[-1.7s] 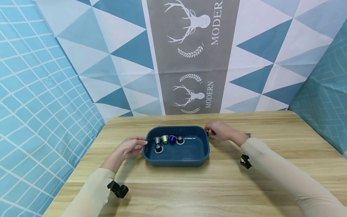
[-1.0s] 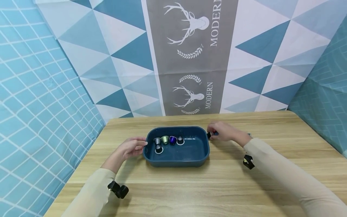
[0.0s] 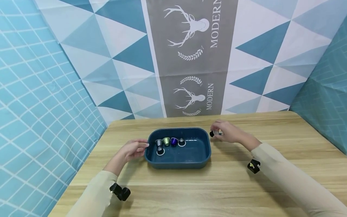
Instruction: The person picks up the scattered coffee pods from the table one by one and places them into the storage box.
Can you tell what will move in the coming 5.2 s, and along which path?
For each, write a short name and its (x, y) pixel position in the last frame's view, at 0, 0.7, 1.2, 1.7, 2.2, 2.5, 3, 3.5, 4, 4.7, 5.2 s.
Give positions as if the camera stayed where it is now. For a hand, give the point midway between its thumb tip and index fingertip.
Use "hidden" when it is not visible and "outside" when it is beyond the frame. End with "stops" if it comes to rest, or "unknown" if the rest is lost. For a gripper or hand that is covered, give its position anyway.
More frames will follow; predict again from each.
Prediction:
black coffee pod with silver lid: (213, 134) (214, 132) (212, 129) (206, 129) (195, 127) (188, 127) (177, 132) hidden hidden (166, 147) (166, 147)
right hand: (211, 134) (211, 133) (208, 131) (200, 131) (189, 130) (182, 131) (172, 136) (165, 143) (160, 149) (162, 145) (176, 137)

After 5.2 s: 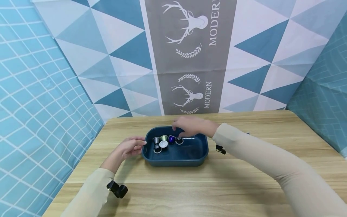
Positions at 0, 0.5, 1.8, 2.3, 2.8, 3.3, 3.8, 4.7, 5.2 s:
blue coffee pod: (217, 135) (217, 135) (217, 135) (217, 136) (218, 136) (216, 133) (213, 131) (203, 130) (196, 132)
right hand: (174, 135) (185, 130) (211, 135) (213, 139) (213, 139) (211, 136) (207, 135) (198, 134) (192, 136)

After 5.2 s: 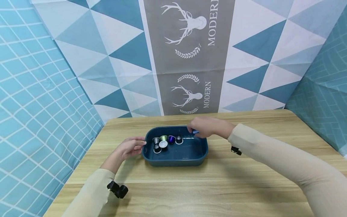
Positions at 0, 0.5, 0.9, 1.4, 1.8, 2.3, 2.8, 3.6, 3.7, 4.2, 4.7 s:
blue coffee pod: (195, 131) (187, 134) (180, 136) (172, 142) (171, 145) stops
right hand: (191, 135) (184, 138) (177, 141) (168, 145) (166, 146) (165, 145) (173, 135) (196, 130) (198, 130) (212, 130) (226, 129)

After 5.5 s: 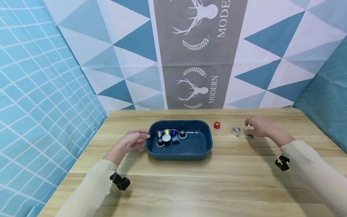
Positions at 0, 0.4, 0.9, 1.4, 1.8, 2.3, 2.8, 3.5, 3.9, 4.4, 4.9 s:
dark gray coffee pod: (249, 134) (248, 134) (249, 133) (250, 131) (247, 128) (243, 128) (238, 128) (226, 138) stops
right hand: (245, 130) (245, 133) (245, 136) (246, 134) (243, 131) (238, 131) (232, 132) (228, 135) (225, 137) (222, 140) (223, 140)

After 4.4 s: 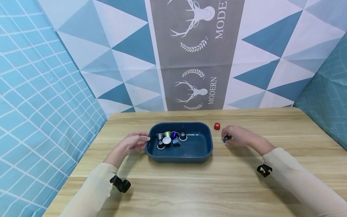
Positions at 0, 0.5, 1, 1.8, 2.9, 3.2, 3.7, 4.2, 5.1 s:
dark gray coffee pod: (227, 139) (226, 138) (226, 135) (222, 127) (212, 124) (207, 124) (198, 126) (187, 129) (180, 140)
right hand: (223, 141) (223, 142) (222, 138) (218, 130) (208, 127) (202, 128) (194, 130) (185, 132) (176, 137)

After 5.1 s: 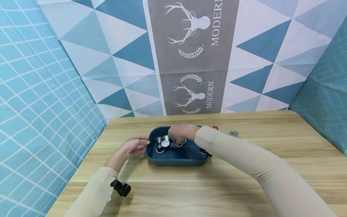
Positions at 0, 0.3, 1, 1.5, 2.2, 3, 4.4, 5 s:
right hand: (175, 141) (175, 140) (188, 133) (199, 130) (210, 132) (210, 132) stops

